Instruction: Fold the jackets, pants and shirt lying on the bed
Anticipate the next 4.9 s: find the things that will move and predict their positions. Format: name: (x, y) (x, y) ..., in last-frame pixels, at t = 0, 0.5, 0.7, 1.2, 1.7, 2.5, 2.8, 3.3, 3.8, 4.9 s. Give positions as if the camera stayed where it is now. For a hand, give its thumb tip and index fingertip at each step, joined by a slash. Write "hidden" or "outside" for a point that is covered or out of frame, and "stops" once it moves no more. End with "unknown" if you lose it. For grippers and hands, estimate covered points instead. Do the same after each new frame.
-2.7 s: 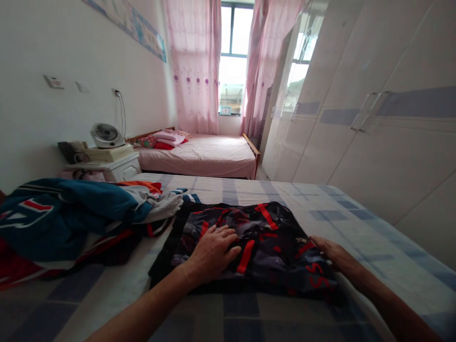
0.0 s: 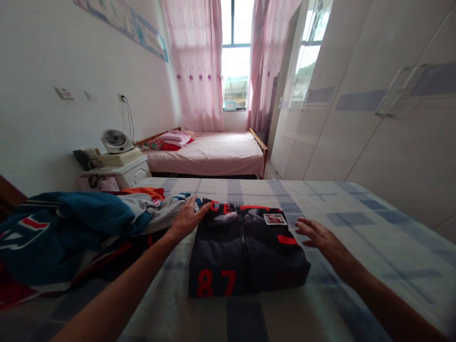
black jacket with red 87 print: (247, 247) (246, 248) (246, 252) (246, 253) (249, 252) (360, 194) (381, 213) (406, 234) (400, 234) (324, 216)
left hand: (209, 204)/(202, 198) (212, 210)/(212, 215) (207, 206)/(208, 197) (225, 232)/(215, 215) (224, 230)/(214, 214) (213, 226)/(214, 221) (213, 228)/(215, 224) (213, 231)/(215, 227) (211, 234)/(216, 229) (221, 233)/(221, 229)
right hand: (299, 221)/(295, 219) (272, 209)/(270, 209) (276, 204)/(276, 197) (256, 218)/(259, 208) (274, 217)/(266, 223) (388, 192)/(374, 185) unknown

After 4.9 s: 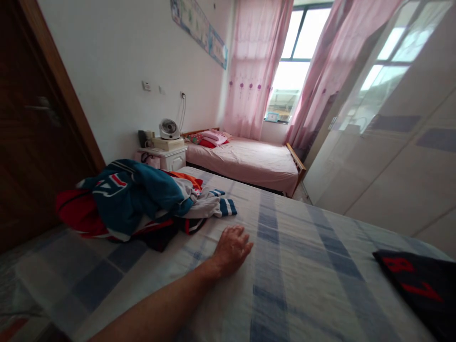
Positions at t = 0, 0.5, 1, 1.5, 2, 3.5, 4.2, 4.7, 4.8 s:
teal varsity jacket with grey sleeves: (146, 195) (146, 195) (146, 195) (149, 196) (158, 200) (167, 205) (302, 245) (275, 271) (274, 271)
left hand: (252, 245)/(251, 240) (254, 247)/(251, 240) (253, 244)/(250, 238) (135, 181)/(134, 177) (148, 168)/(149, 170) (213, 270)/(212, 268) (211, 277)/(227, 266) (223, 249)/(230, 233) (244, 231)/(246, 215)

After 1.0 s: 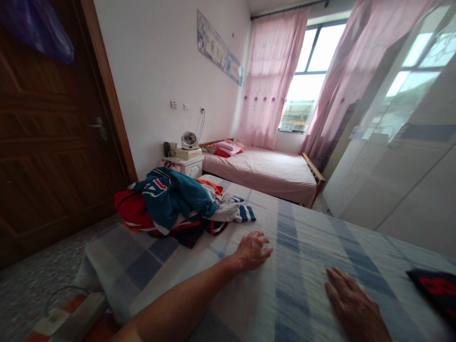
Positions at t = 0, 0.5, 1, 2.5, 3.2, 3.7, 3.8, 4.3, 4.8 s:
teal varsity jacket with grey sleeves: (182, 198) (182, 198) (194, 201) (193, 208) (323, 248) (296, 278) (295, 278) (290, 279) (243, 321)
left hand: (273, 248)/(270, 243) (173, 185)/(172, 182) (190, 174)/(189, 176) (237, 268)/(235, 267) (236, 273)/(251, 265) (248, 247)/(253, 234) (266, 233)/(267, 219) (269, 219)/(267, 220) unknown
right hand: (330, 288)/(323, 274) (331, 291)/(321, 278) (331, 289)/(322, 279) (213, 204)/(215, 202) (306, 203)/(301, 198) (333, 289)/(323, 271) (371, 298)/(367, 278) (455, 336)/(445, 331) outside

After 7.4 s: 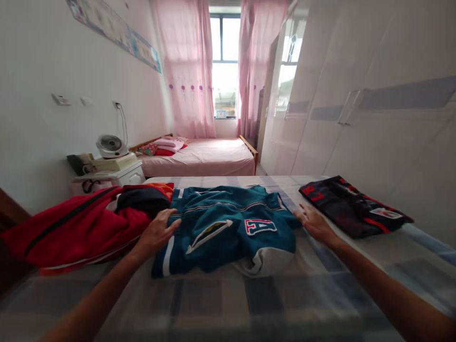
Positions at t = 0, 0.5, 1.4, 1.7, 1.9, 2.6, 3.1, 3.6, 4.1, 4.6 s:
teal varsity jacket with grey sleeves: (228, 228) (228, 229) (238, 251) (240, 252) (239, 256) (240, 251) (239, 223) (248, 169) (243, 207) (245, 213)
left hand: (180, 218)/(177, 211) (171, 269)/(178, 245) (165, 250)/(167, 245) (179, 227)/(172, 227) (182, 224)/(178, 230) (183, 214)/(189, 220) unknown
right hand: (295, 209)/(296, 204) (281, 264)/(284, 267) (329, 231)/(325, 235) (298, 208)/(297, 207) (283, 203)/(287, 201) (282, 195)/(284, 193) (287, 162)/(286, 164) (309, 161)/(306, 164) (299, 204)/(298, 208) (314, 217)/(312, 221)

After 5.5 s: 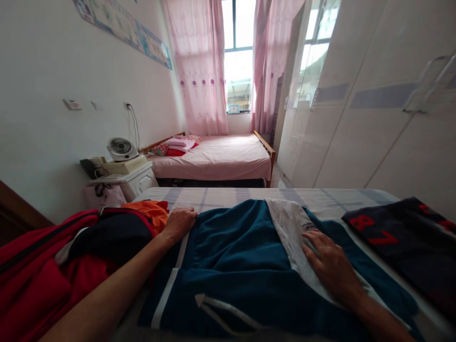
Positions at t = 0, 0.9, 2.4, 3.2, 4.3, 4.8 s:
teal varsity jacket with grey sleeves: (249, 266) (259, 258) (280, 264) (261, 270) (262, 272) (257, 270)
left hand: (194, 217)/(195, 220) (215, 206)/(215, 201) (275, 202)/(280, 179) outside/(282, 327) (193, 264)/(196, 248) (194, 264)/(199, 253)
right hand: (305, 246)/(301, 237) (305, 247)/(299, 237) (319, 239)/(318, 225) (315, 245)/(308, 232) (336, 284)/(327, 279) (344, 305)/(326, 281)

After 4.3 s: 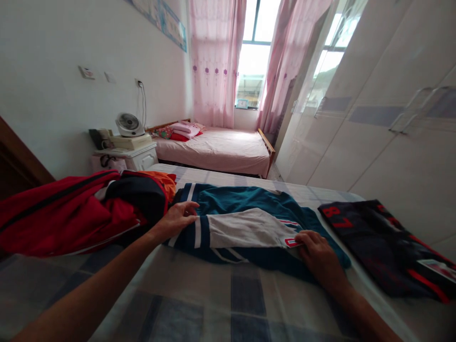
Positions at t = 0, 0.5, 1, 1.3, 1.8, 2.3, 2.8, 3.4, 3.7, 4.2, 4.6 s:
left hand: (199, 216)/(201, 208) (199, 218)/(202, 214) (196, 185)/(203, 183) (198, 185)/(199, 185) (198, 187)/(201, 184) (189, 199)/(192, 200) (212, 196)/(215, 192) (226, 214)/(222, 201) stops
right hand: (301, 245)/(295, 242) (302, 256)/(294, 242) (299, 199)/(297, 195) (283, 193)/(283, 193) (280, 191)/(280, 192) (306, 224)/(305, 223) (294, 196)/(288, 198) (256, 204)/(262, 205) (274, 197)/(274, 206) (287, 201)/(283, 197) (269, 195)/(269, 194)

